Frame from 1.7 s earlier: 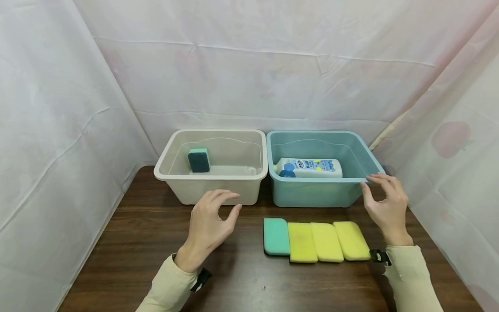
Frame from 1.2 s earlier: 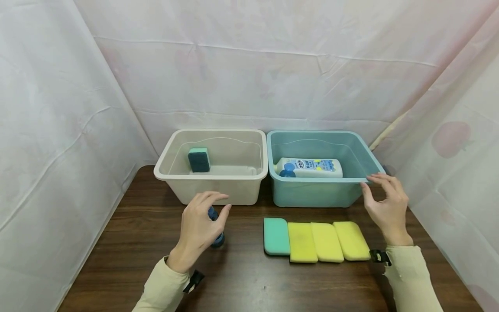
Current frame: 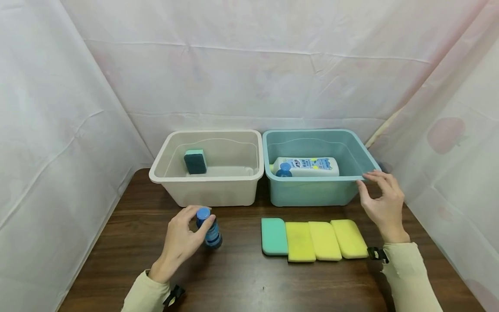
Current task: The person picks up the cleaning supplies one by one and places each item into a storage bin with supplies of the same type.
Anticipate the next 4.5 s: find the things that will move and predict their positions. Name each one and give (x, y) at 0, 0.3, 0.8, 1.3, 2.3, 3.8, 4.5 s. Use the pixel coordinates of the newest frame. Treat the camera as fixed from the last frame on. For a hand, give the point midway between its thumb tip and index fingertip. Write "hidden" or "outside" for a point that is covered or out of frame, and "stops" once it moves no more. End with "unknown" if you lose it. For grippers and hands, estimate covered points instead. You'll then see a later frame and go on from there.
small blue bottle with blue cap: (210, 229) (210, 229) (211, 229) (214, 230) (216, 226) (227, 217) (234, 214)
left hand: (210, 216) (210, 217) (210, 216) (213, 217) (216, 214) (228, 207) (236, 205)

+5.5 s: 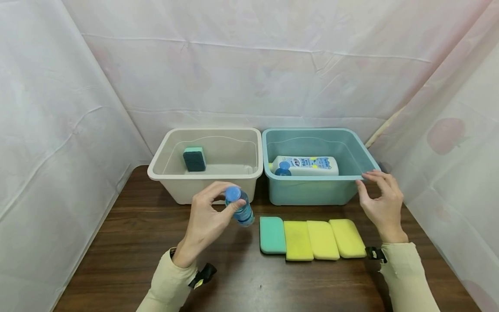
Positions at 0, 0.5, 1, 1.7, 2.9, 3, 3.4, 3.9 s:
small blue bottle with blue cap: (240, 207) (244, 204) (246, 202) (251, 198) (256, 189) (256, 189) (258, 184) (260, 179)
left hand: (241, 198) (244, 196) (245, 194) (249, 190) (253, 183) (254, 182) (256, 178) (258, 173)

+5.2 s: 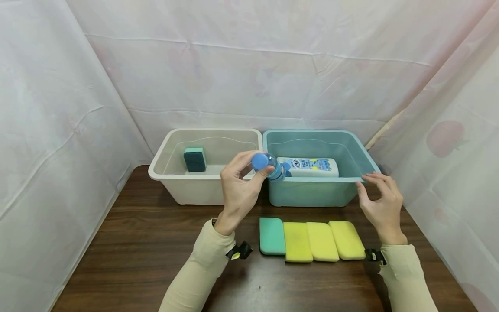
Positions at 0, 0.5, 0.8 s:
small blue bottle with blue cap: (270, 166) (278, 166) (287, 165)
left hand: (269, 161) (276, 162) (287, 161)

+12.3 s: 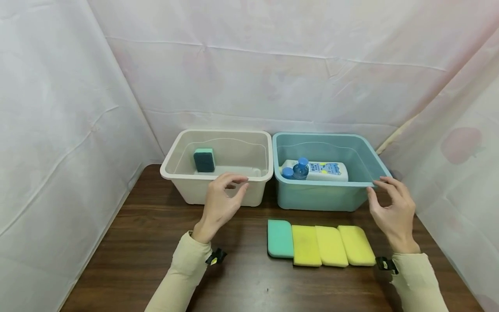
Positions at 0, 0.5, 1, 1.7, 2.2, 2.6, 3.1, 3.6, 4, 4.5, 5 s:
left hand: (247, 184) (233, 183) (219, 184) (195, 182) (188, 181) (183, 180) stops
right hand: (373, 186) (375, 188) (377, 193) (375, 197) (374, 201) (372, 205) (367, 214) (363, 224) (358, 232) (354, 238) (351, 246)

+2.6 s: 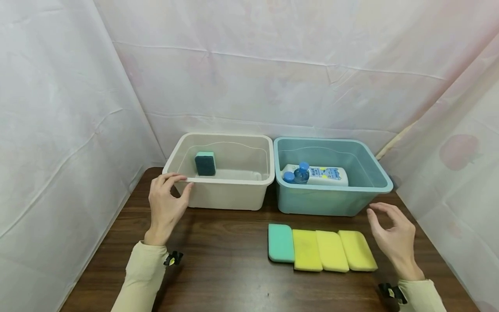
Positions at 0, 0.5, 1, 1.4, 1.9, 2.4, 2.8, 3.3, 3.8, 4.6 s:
right hand: (372, 210) (367, 219) (363, 228) (358, 236) (354, 242) (352, 251) (351, 252) (354, 251) (356, 248) (357, 245)

